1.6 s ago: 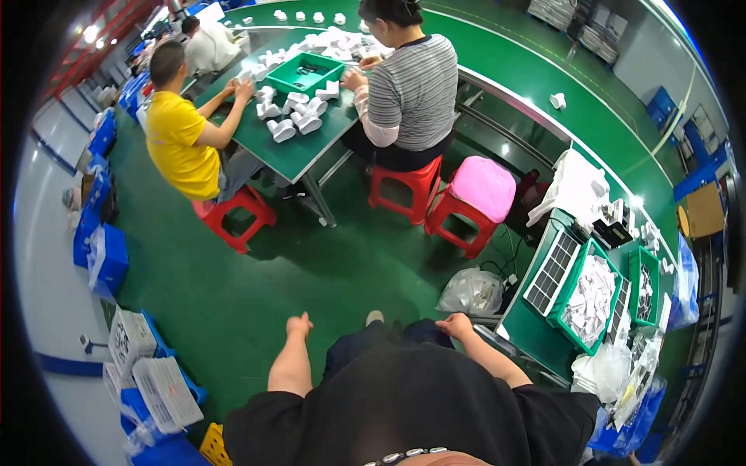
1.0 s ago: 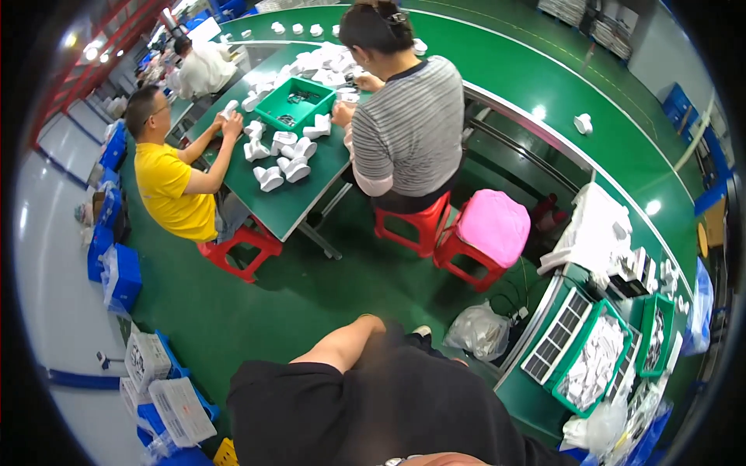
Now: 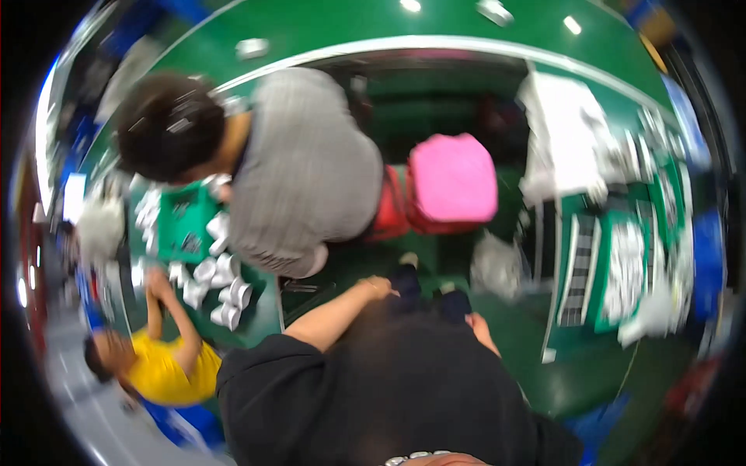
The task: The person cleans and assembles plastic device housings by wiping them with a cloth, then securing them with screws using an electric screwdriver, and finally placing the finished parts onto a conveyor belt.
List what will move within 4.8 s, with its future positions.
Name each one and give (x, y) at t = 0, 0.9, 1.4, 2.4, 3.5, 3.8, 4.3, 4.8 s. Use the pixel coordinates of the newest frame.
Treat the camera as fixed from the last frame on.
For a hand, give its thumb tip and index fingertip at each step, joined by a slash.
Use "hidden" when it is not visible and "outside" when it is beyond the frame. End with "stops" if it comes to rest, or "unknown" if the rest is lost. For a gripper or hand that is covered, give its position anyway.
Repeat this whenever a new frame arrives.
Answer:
white toilet-shaped plastic housing: (494, 12) (494, 12) (494, 12) (494, 12) (509, 10) (516, 4) (566, 95) (568, 80)
left hand: (401, 298)/(387, 293) (490, 250)/(479, 232) (520, 187)/(508, 179) (510, 232)/(511, 224) (561, 20)/(565, 21) (542, 14)/(553, 11) (583, 69)/(592, 70) (586, 70)/(595, 62)
right hand: (464, 320)/(466, 325) (506, 305)/(504, 311) (514, 301)/(511, 304) (529, 285)/(522, 295) (534, 188)/(533, 193) (528, 177)/(522, 183) (555, 128)/(558, 129) (584, 116)/(592, 119)

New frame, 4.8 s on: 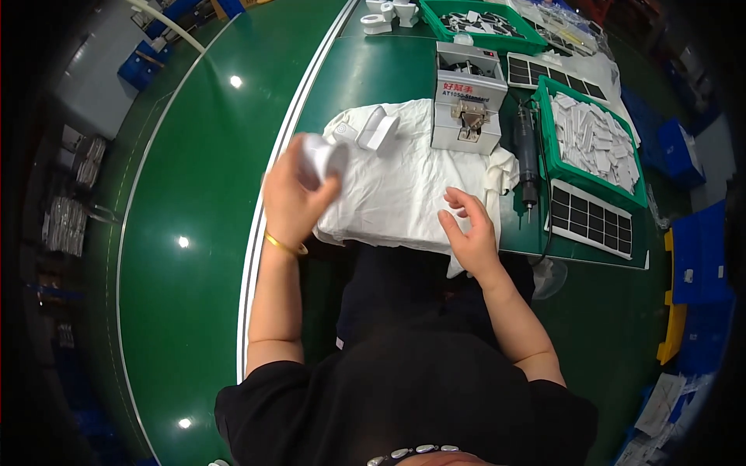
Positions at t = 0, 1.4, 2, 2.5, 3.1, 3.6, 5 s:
white toilet-shaped plastic housing: (322, 161) (450, 253) (444, 261) (451, 261) (462, 258) stops
small white wiping cloth: (501, 171) (504, 150) (503, 171) (499, 214) (472, 204) (462, 222) (470, 194)
left hand: (335, 176)/(311, 141) (454, 208)/(451, 176) (452, 208)/(439, 173) (451, 207)/(433, 173) (456, 227)/(440, 173) (452, 233)/(434, 170) (452, 233)/(435, 171)
right hand: (442, 215)/(446, 191) (505, 147)/(506, 139) (501, 161)/(506, 148) (498, 189)/(497, 186) (470, 189)/(470, 186) (460, 220)/(453, 205) (474, 189)/(468, 177)

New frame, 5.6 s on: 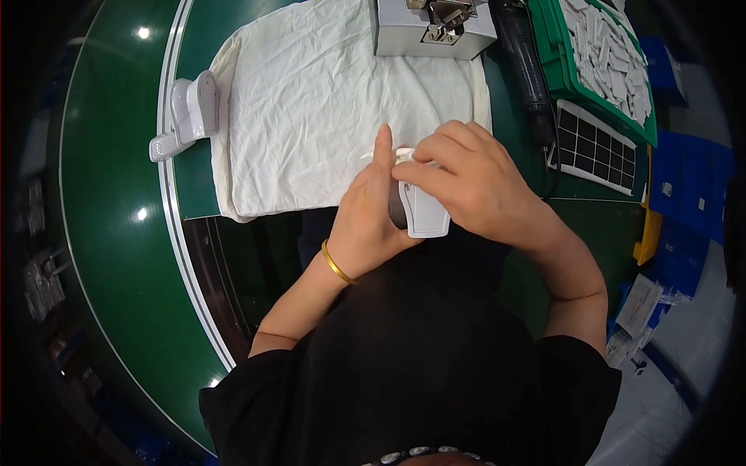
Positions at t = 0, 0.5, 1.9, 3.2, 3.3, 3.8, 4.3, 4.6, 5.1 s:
white toilet-shaped plastic housing: (424, 200) (426, 197) (422, 195) (439, 189) (437, 188) (436, 193) (435, 198) (440, 190) (454, 192)
small white wiping cloth: (402, 155) (410, 147) (386, 154) (433, 174) (429, 196) (463, 203) (512, 106) (512, 106) (494, 88)
left hand: (434, 227)/(383, 125) (429, 220)/(383, 124) (427, 220)/(380, 107) (439, 212)/(398, 117) (439, 213)/(397, 118) (440, 218)/(396, 121) (441, 231)/(395, 126) (447, 226)/(406, 121) (455, 223)/(446, 140)
right hand: (430, 183)/(410, 171) (450, 156)/(436, 140) (424, 154)/(408, 144) (442, 212)/(435, 193) (445, 229)/(433, 213) (476, 225)/(469, 213) (542, 66)/(546, 52) (492, 161)/(492, 155) (474, 113)/(478, 97)

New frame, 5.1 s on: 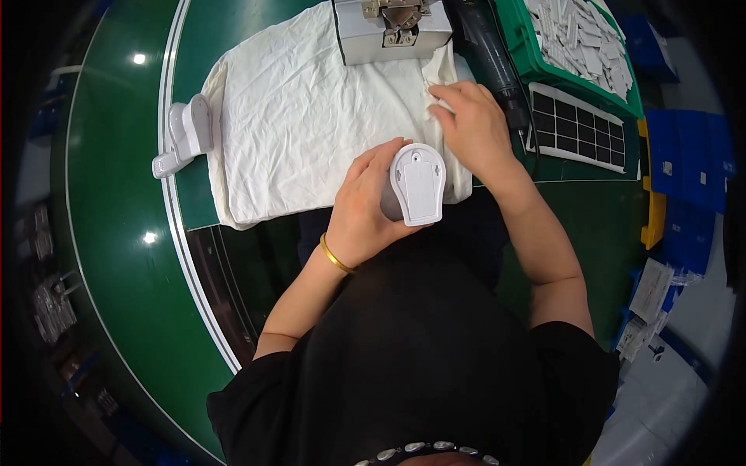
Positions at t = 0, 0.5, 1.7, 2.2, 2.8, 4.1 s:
small white wiping cloth: (441, 82) (433, 224) (424, 225) (421, 229) (438, 237) (449, 107)
left hand: (423, 214)/(400, 137) (414, 210)/(396, 143) (413, 214)/(395, 154) (410, 216)/(392, 155) (410, 218)/(393, 155) (414, 216)/(372, 135)
right hand: (433, 109)/(435, 93) (436, 227)/(443, 220) (434, 236)/(422, 225) (426, 242)/(412, 230) (431, 224)/(433, 219) (466, 90)/(472, 77)

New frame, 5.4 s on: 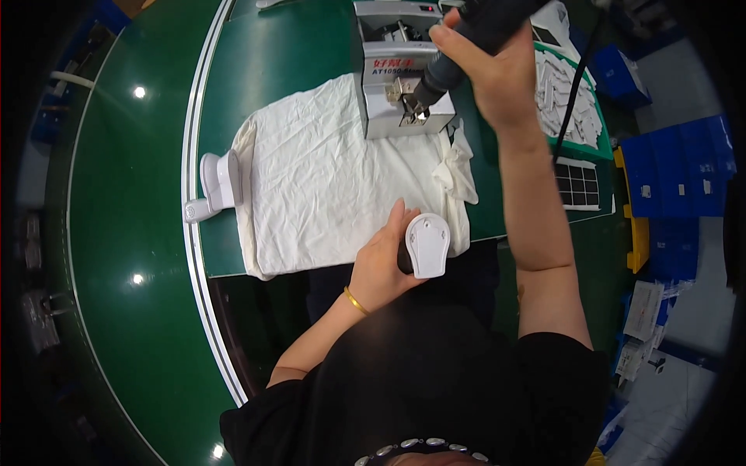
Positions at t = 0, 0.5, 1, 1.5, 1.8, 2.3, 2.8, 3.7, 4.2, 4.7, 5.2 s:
white toilet-shaped plastic housing: (427, 245) (426, 240) (423, 244) (421, 243) (422, 243) (422, 239) (426, 248) (379, 209) (273, 9) outside hidden
white toilet-shaped plastic housing: (217, 184) (217, 184) (217, 184) (217, 184) (217, 184) (217, 184) (217, 184) (217, 184) (217, 184) (228, 197) (392, 235)
black electric screwdriver: (484, 29) (434, 75) (517, 226) (500, 230) (497, 233) (512, 116) (473, 115) (496, 129) stops
left hand: (429, 266)/(400, 197) (431, 260)/(397, 192) (429, 264)/(396, 196) (428, 264)/(395, 198) (428, 263)/(396, 198) (431, 264)/(394, 190) (436, 289)/(382, 184) (366, 237)/(343, 174) (287, 19)/(253, 26) (233, 229)/(220, 154) (406, 286)/(361, 189)
right hand: (443, 31)/(474, 12) (407, 27)/(423, 6) (471, 237)/(498, 150) (441, 250)/(480, 183) (446, 238)/(477, 186) (483, 110)/(498, 87) (463, 114)/(482, 91) (395, 235)/(394, 173) (389, 206)/(392, 166) (392, 203)/(392, 176) (417, 242)/(392, 186)

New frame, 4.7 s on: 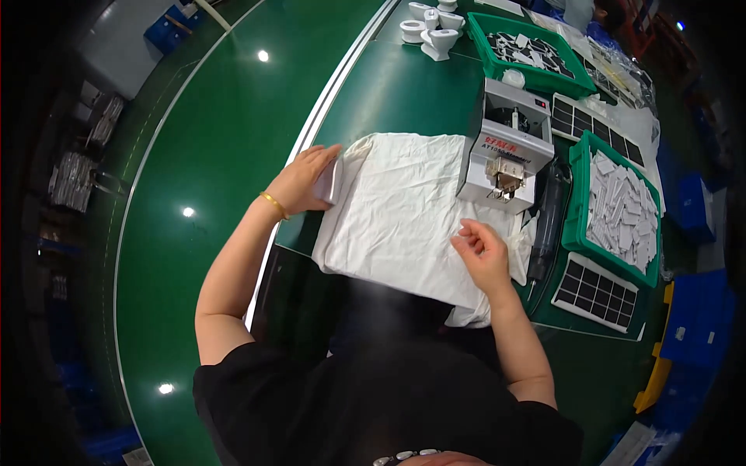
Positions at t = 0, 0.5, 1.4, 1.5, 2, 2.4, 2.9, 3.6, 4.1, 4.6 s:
white toilet-shaped plastic housing: (328, 182) (449, 265) (470, 277) (472, 278) (480, 282) (480, 282) (479, 281) (477, 283) stops
black electric screwdriver: (548, 221) (548, 221) (548, 221) (548, 221) (548, 216) (573, 189) (524, 150) (544, 179) (516, 242) (503, 250)
left hand: (325, 205)/(345, 146) (439, 303)/(443, 214) (464, 316)/(466, 236) (464, 316)/(465, 238) (471, 310)/(482, 265) (470, 306)/(488, 282) (469, 306)/(487, 282) (471, 308)/(485, 282) (469, 307)/(483, 281) (465, 305)/(480, 282)
right hand: (454, 242)/(462, 223) (463, 269)/(461, 226) (518, 244)/(520, 232) (530, 233)/(536, 225) (543, 208)/(555, 207) (586, 170)/(587, 145) (521, 126)/(538, 114) (519, 167)/(541, 134) (501, 261)/(542, 222) (493, 263)/(531, 240)

